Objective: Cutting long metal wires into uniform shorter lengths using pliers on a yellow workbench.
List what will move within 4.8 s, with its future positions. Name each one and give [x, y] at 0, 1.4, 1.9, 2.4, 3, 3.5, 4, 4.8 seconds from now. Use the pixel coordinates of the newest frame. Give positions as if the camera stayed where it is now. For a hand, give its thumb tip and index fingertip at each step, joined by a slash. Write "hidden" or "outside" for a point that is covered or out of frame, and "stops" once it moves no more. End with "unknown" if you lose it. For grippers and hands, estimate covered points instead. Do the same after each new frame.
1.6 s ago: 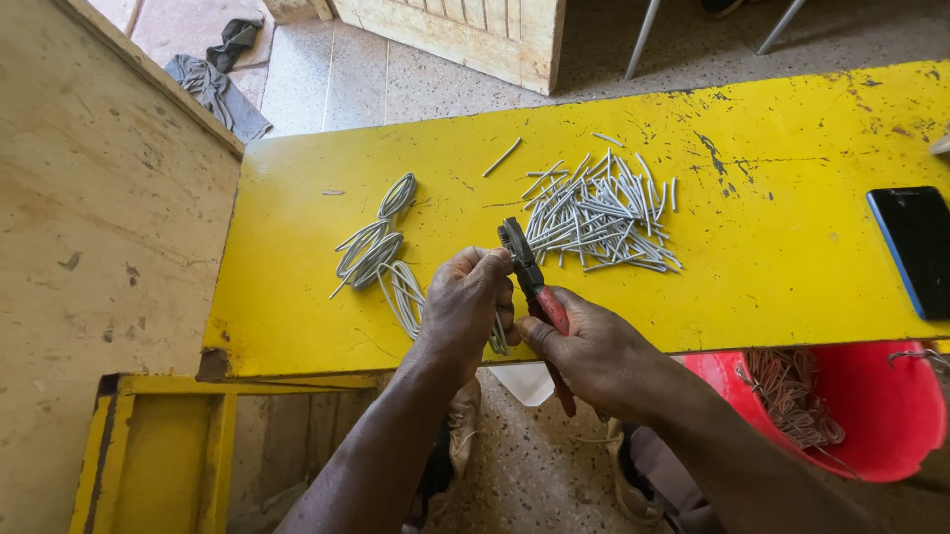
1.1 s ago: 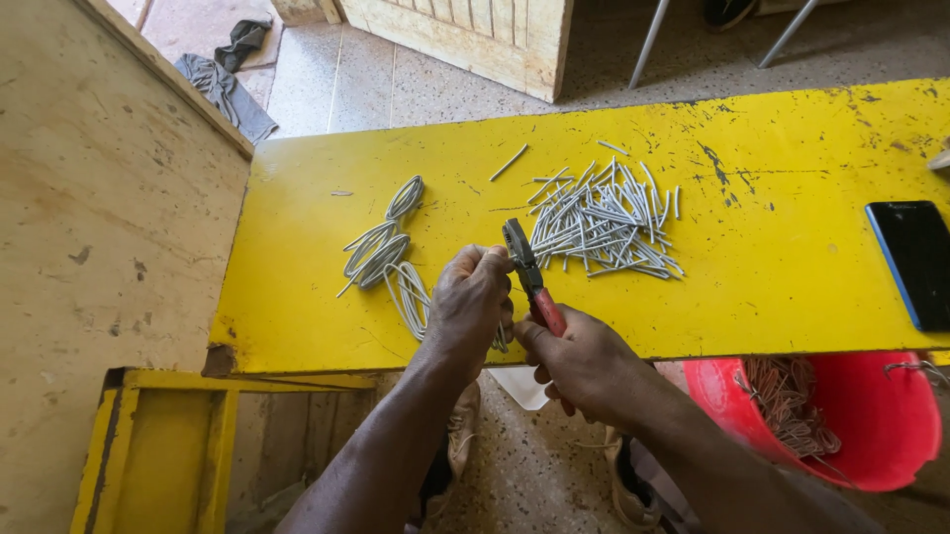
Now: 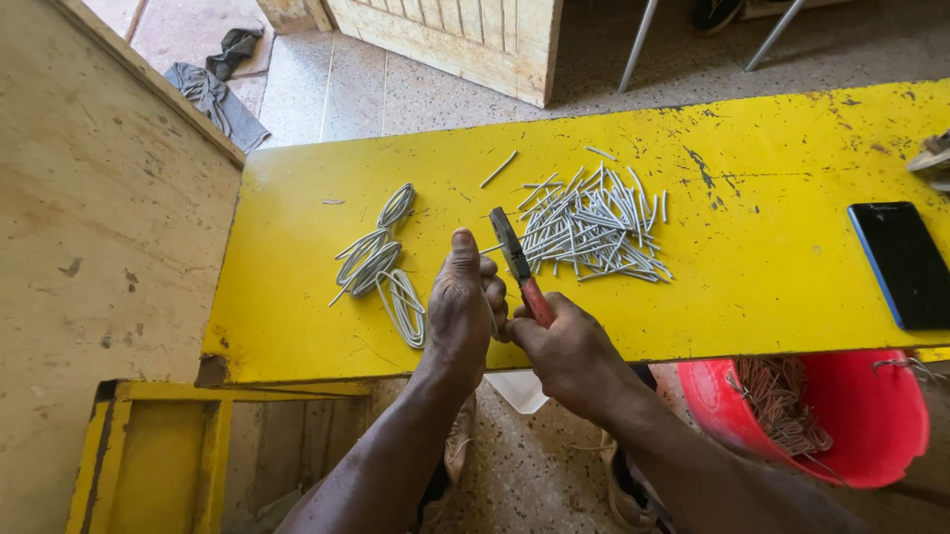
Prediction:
red-handled pliers: [525, 282] [544, 301] [554, 301] stops
coiled bundle of metal wire: [491, 304] [441, 256] [513, 297] [560, 310] [567, 282] [554, 282] [524, 331] [434, 291]
left hand: [459, 239]/[498, 271] [464, 278]/[467, 243] [538, 325]/[530, 301] [565, 325]/[564, 331] [576, 297]/[546, 305] [562, 283]/[536, 293] [534, 288]/[550, 336] [419, 240]/[450, 235]
right hand: [509, 314]/[522, 316] [536, 348]/[547, 287] [572, 243]/[540, 282] [557, 271]/[563, 296] [586, 238]/[574, 260] [592, 253]/[584, 273] [570, 242]/[564, 268] [563, 262]/[559, 285]

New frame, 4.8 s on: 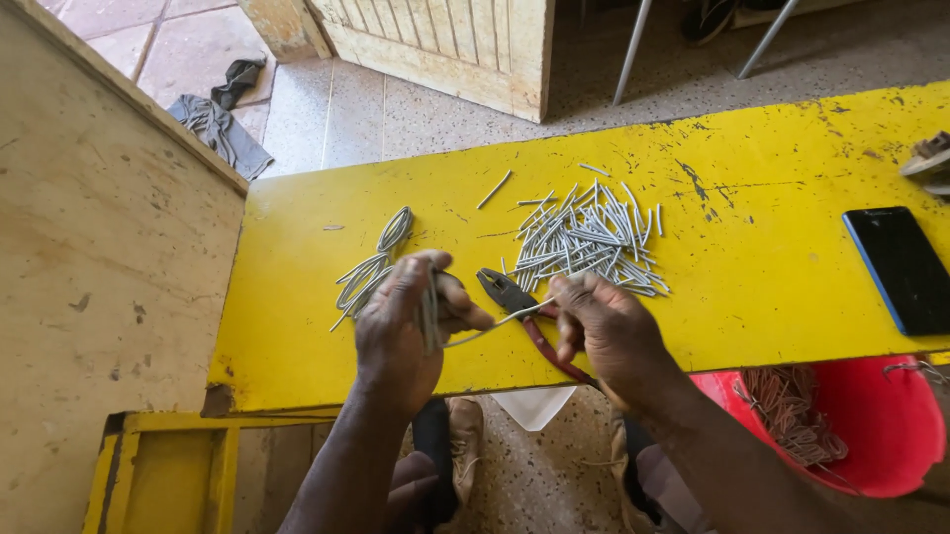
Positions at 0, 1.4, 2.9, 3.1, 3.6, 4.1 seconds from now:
red-handled pliers: [533, 316] [546, 301] stops
coiled bundle of metal wire: [432, 314] [465, 315] [543, 308] [485, 295] [563, 311] [568, 326]
left hand: [415, 265]/[445, 259] [405, 250]/[442, 265] [539, 308]/[540, 291] [550, 338]/[558, 303] [555, 351]/[564, 313] [566, 363]/[565, 322]
right hand: [559, 281]/[555, 304] [561, 326]/[571, 323] [586, 265]/[570, 297] [597, 264]/[579, 296] [577, 276]/[579, 313] [578, 283]/[614, 322]

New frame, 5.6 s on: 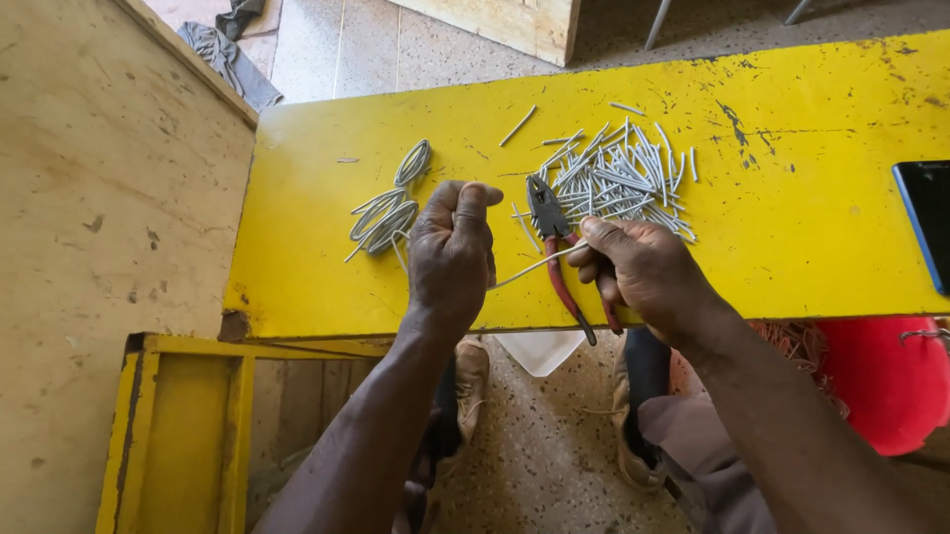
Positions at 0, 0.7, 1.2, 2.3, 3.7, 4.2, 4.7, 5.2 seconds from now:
red-handled pliers: [561, 249] [561, 249] [561, 249] [582, 239] [529, 257] [550, 254] [560, 240] [560, 257]
coiled bundle of metal wire: [494, 279] [472, 220] [493, 248] [454, 231] [468, 233] [494, 224] [478, 221] [460, 203]
left hand: [475, 188]/[501, 199] [497, 189]/[502, 187] [454, 161]/[486, 206] [393, 156]/[423, 200] [415, 151]/[451, 187] [443, 139]/[475, 191] [415, 144]/[448, 190] [406, 154]/[472, 163]
right hand: [588, 223]/[570, 261] [602, 209]/[583, 241] [599, 224]/[583, 255] [584, 274]/[557, 280] [529, 286]/[529, 296] [520, 271]/[535, 309] [545, 254]/[525, 296] [552, 304]/[564, 239]

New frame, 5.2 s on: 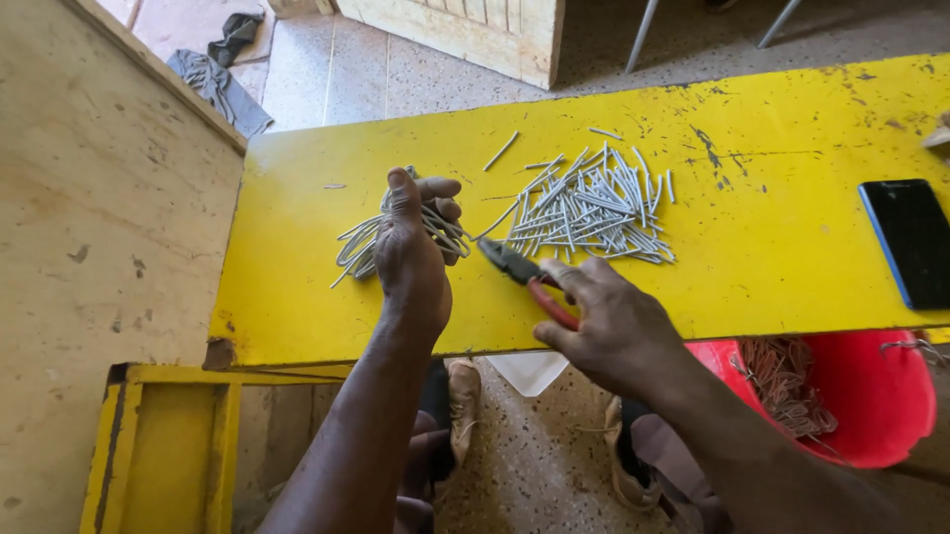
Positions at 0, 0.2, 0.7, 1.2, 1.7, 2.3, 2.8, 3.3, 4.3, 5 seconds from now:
coiled bundle of metal wire: [442, 230] [462, 237] [504, 250] [500, 201] [526, 232] [500, 281] [522, 279] [547, 275] [567, 309] [517, 266]
left hand: [388, 183]/[453, 191] [412, 181]/[475, 192] [482, 196]/[516, 202] [507, 211]/[520, 226] [531, 232]/[544, 262] [487, 228]/[536, 281] [513, 281]/[534, 324] [534, 280]/[563, 308] [557, 315]/[550, 361] [510, 268]/[498, 324]
right hand: [535, 326]/[546, 262] [523, 337]/[534, 270] [551, 236]/[543, 263] [512, 253]/[514, 251] [578, 218]/[585, 244] [559, 230]/[557, 257] [596, 218]/[564, 242] [650, 198]/[586, 220] [672, 184]/[626, 259] [579, 247]/[598, 197]

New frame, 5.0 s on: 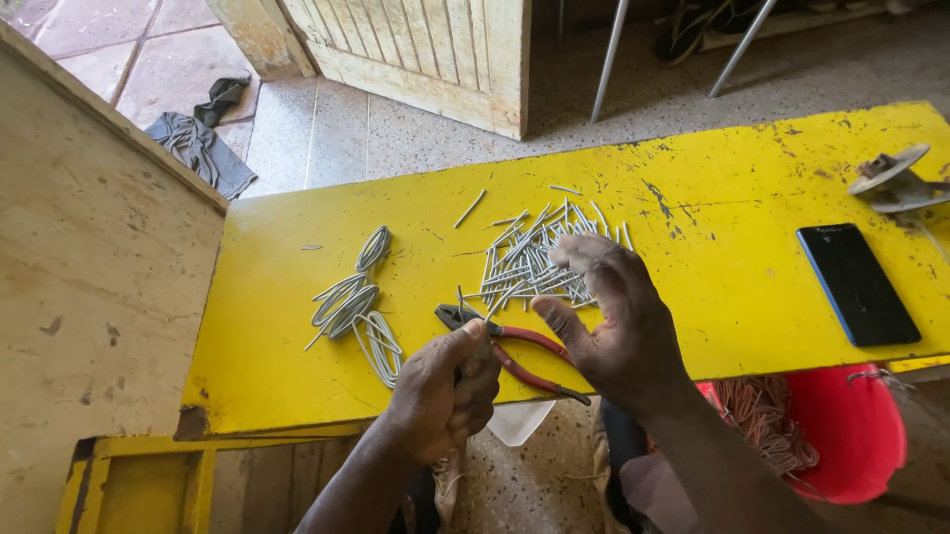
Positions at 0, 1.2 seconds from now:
left hand: [477, 324]/[468, 380] [487, 327]/[502, 370]
right hand: [539, 303]/[554, 255] [549, 295]/[529, 263]

